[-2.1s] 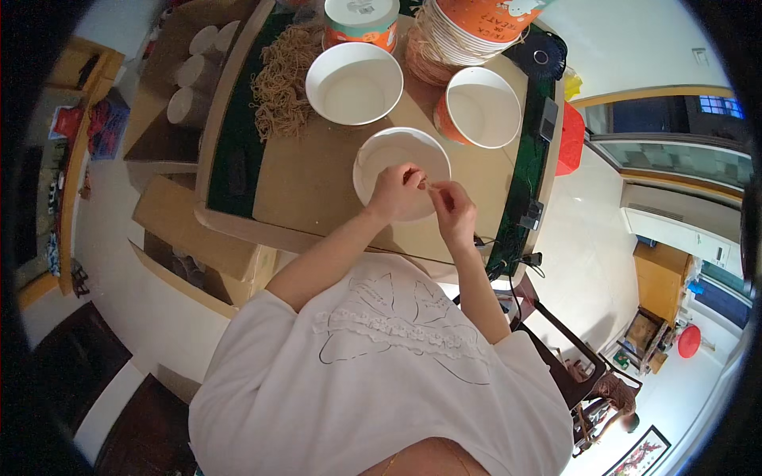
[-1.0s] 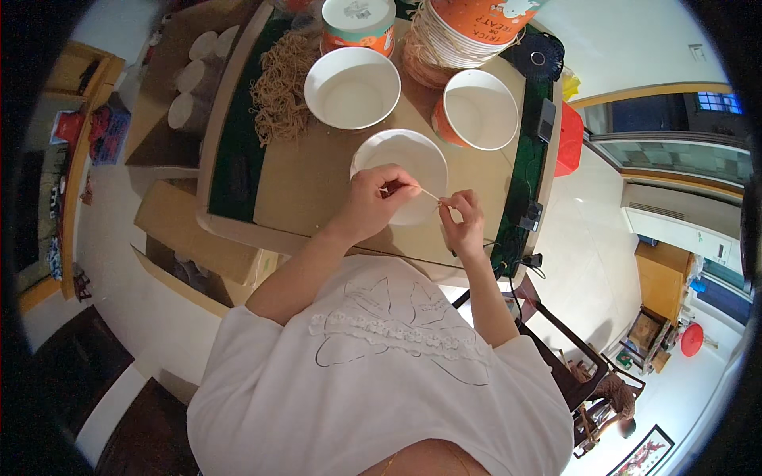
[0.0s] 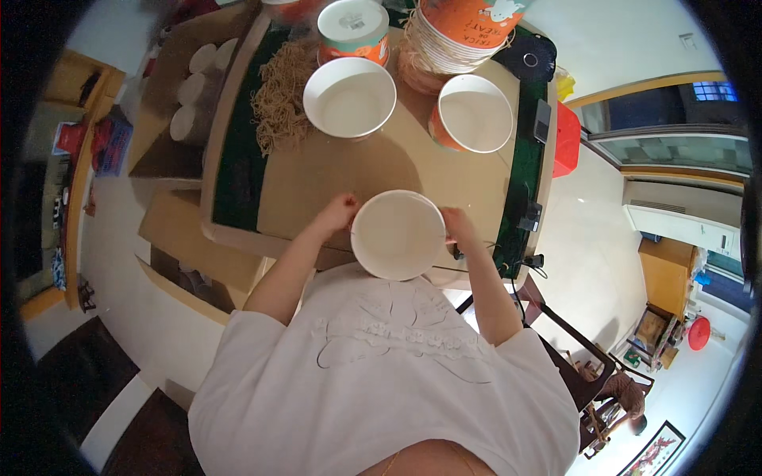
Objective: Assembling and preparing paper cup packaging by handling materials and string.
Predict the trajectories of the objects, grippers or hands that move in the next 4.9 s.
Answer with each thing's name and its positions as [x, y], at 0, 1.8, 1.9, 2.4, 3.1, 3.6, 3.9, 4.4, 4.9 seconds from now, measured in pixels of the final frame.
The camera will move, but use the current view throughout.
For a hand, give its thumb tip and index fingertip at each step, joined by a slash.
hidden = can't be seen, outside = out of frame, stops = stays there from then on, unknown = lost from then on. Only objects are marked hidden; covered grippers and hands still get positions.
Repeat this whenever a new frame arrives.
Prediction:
orange paper bucket with white interior: [399, 234] outside stops
orange paper bucket with white interior: [349, 99] [387, 159] stops
piece of tan twine: hidden hidden hidden hidden [267, 65] [320, 87] [323, 111] [305, 76] [324, 100]
left hand: [362, 199]/[362, 212] [299, 128]/[296, 127] [294, 95]/[289, 95] [289, 72]/[282, 66] [260, 32]/[265, 38] [304, 74]/[319, 69] [306, 82]/[310, 67] [294, 55]/[290, 45] [293, 58]/[295, 53]
right hand: [439, 208]/[431, 221] [396, 208]/[385, 198] [405, 208]/[396, 198] [436, 218]/[432, 212] [387, 205]/[380, 198] [320, 86]/[322, 81] [321, 72]/[324, 72] [307, 68]/[310, 66] [323, 60]/[324, 60]

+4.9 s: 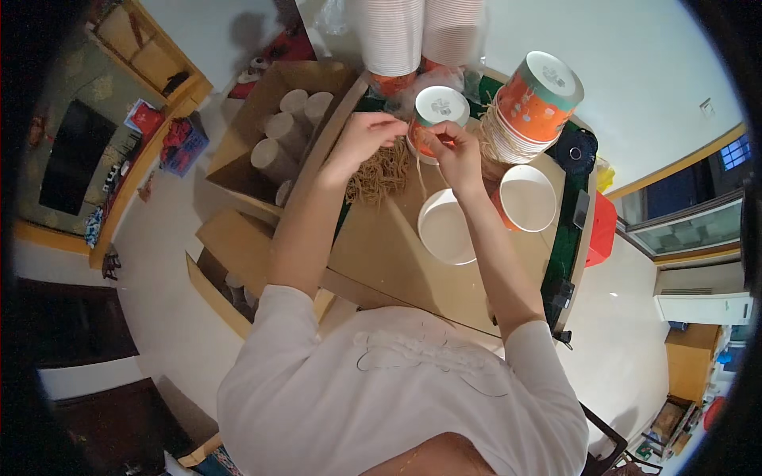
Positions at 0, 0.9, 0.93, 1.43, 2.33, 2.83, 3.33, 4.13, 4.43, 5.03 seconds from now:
orange paper bucket with white interior: [451, 226] [451, 226] [451, 226] [451, 226] [451, 226] [451, 226] [446, 215] [434, 225] [441, 227] [440, 222]
piece of tan twine: [418, 167] [528, 199] [531, 214] [476, 276] [460, 273] [467, 272] [468, 241] [448, 244] [449, 246] [454, 242]
left hand: [399, 128]/[400, 124] [341, 162]/[334, 161] [342, 160]/[334, 157] [463, 278]/[472, 267] [457, 274]/[454, 272] [458, 267]/[455, 262] [450, 236]/[454, 225] [436, 236]/[438, 226] [435, 238]/[442, 227] [449, 245]/[456, 237]
right hand: [424, 136]/[424, 135] [560, 187]/[561, 189] [560, 204]/[561, 204] [480, 286]/[482, 285] [460, 282]/[463, 275] [475, 278]/[477, 278] [474, 245]/[475, 246] [453, 248]/[457, 243] [451, 255]/[455, 251] [463, 244]/[465, 242]

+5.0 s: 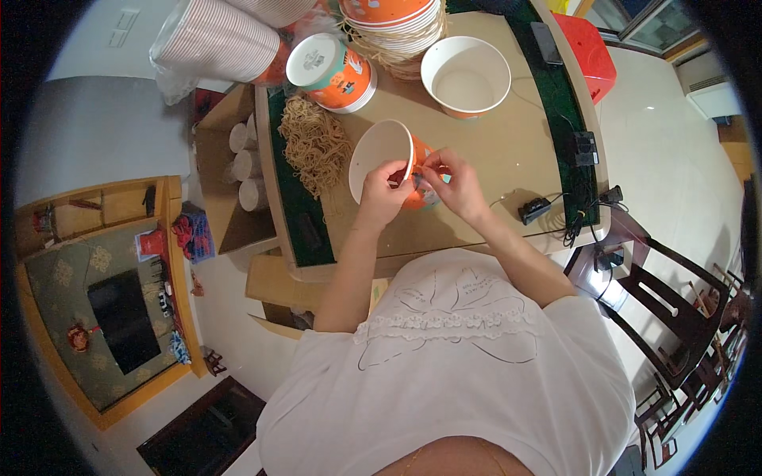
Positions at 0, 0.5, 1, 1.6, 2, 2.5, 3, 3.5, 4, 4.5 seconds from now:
orange paper bucket with white interior: [389, 164] [390, 168] [400, 171] [410, 180] [406, 174] stops
piece of tan twine: [416, 174] [426, 174] [431, 181] [434, 173] stops
left hand: [412, 181]/[415, 168] [420, 178]/[424, 170] [428, 170]/[429, 166] [432, 174]/[433, 171] [444, 184]/[440, 180] [433, 171]/[440, 176] [435, 171]/[442, 170] [433, 173]/[439, 171] [438, 175]/[437, 171] [422, 165]/[421, 166]
right hand: [426, 171]/[428, 166] [432, 172]/[434, 166] [438, 205]/[436, 196] [438, 169]/[440, 167] [438, 165]/[437, 161] [443, 176]/[442, 171] [452, 180]/[442, 170] [447, 174]/[445, 169] [446, 173]/[446, 171] [445, 179]/[447, 175]

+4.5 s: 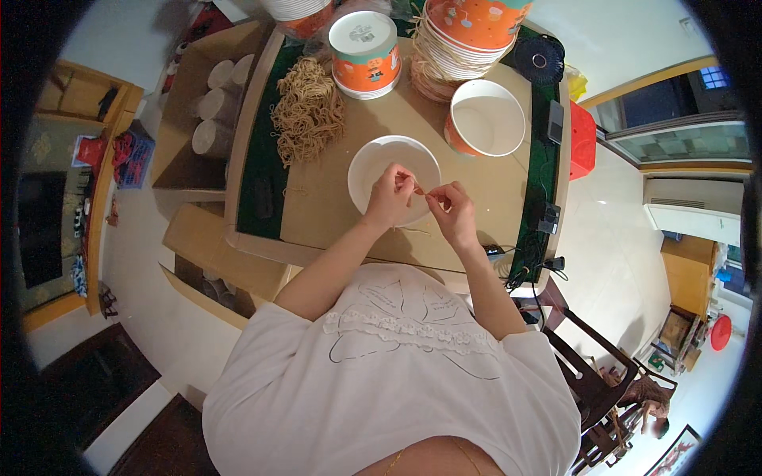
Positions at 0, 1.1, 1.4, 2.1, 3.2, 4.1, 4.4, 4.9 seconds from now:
orange paper bucket with white interior: [394, 180] [392, 180] [390, 178] [388, 182] [417, 194] stops
piece of tan twine: [421, 193] [422, 191] [422, 200] [413, 188] [384, 177] [375, 233] [377, 233] [446, 230]
left hand: [411, 178]/[410, 179] [419, 190]/[412, 186] [421, 205]/[413, 205] [395, 179]/[398, 180] [373, 200]/[369, 208] [349, 210]/[362, 216] [354, 222]/[363, 227] [438, 237]/[448, 229]
right hand: [428, 199]/[431, 196] [424, 196]/[428, 193] [427, 202]/[429, 198] [423, 208]/[431, 201] [413, 153]/[411, 148] [471, 234]/[465, 229] [479, 230]/[482, 222] [450, 236]/[454, 225]

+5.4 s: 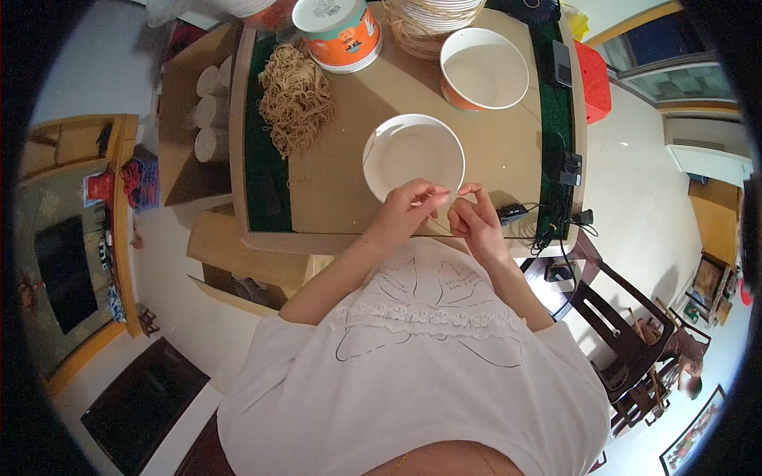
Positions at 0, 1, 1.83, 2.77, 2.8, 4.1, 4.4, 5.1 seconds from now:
orange paper bucket with white interior: [413, 162] [404, 144] [393, 149] [408, 173] [409, 175] [410, 162] stops
piece of tan twine: [450, 199] [425, 169] [420, 169] [430, 188] [431, 190] [440, 178] stops
left hand: [440, 202]/[445, 197] [414, 158]/[412, 158] [421, 174]/[426, 159] [434, 173]/[433, 171] [434, 173]/[434, 171] [435, 175]/[435, 181] [433, 174]/[437, 176] [434, 177]/[438, 174]
right hand: [459, 205]/[459, 195] [437, 176]/[441, 172] [435, 171]/[439, 163] [429, 207]/[429, 197] [430, 203]/[430, 196] [448, 182]/[449, 175] stops

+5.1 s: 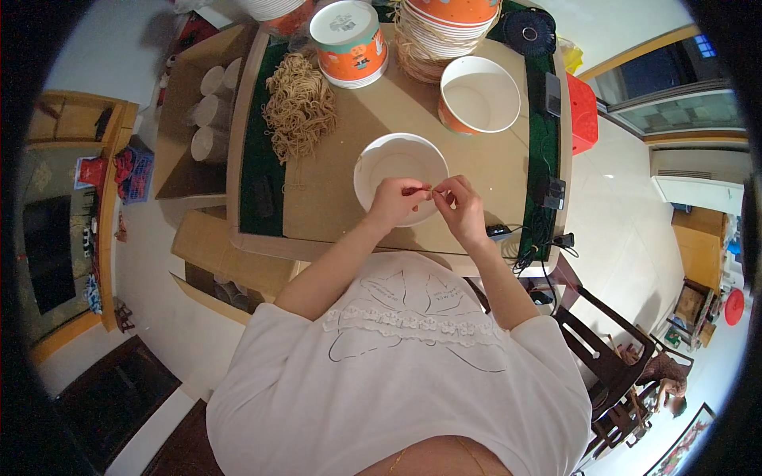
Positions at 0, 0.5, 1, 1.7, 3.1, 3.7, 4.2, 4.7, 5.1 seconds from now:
orange paper bucket with white interior: [401, 178] [406, 174] [405, 194] [403, 184] [394, 191] [417, 215] outside outside outside
left hand: [425, 193]/[428, 190] [420, 183]/[421, 184] [420, 183]/[419, 185] [420, 181]/[416, 182] [423, 208]/[423, 204] [376, 198]/[378, 205] outside [362, 61]/[352, 22] [322, 176]/[322, 173]
right hand: [436, 197]/[440, 191] [435, 199]/[437, 193] [434, 195]/[436, 191] [432, 194]/[434, 192] [436, 205]/[435, 187] [451, 193]/[448, 201] [555, 11]/outside [524, 61]/[536, 38] [502, 126]/[513, 101]

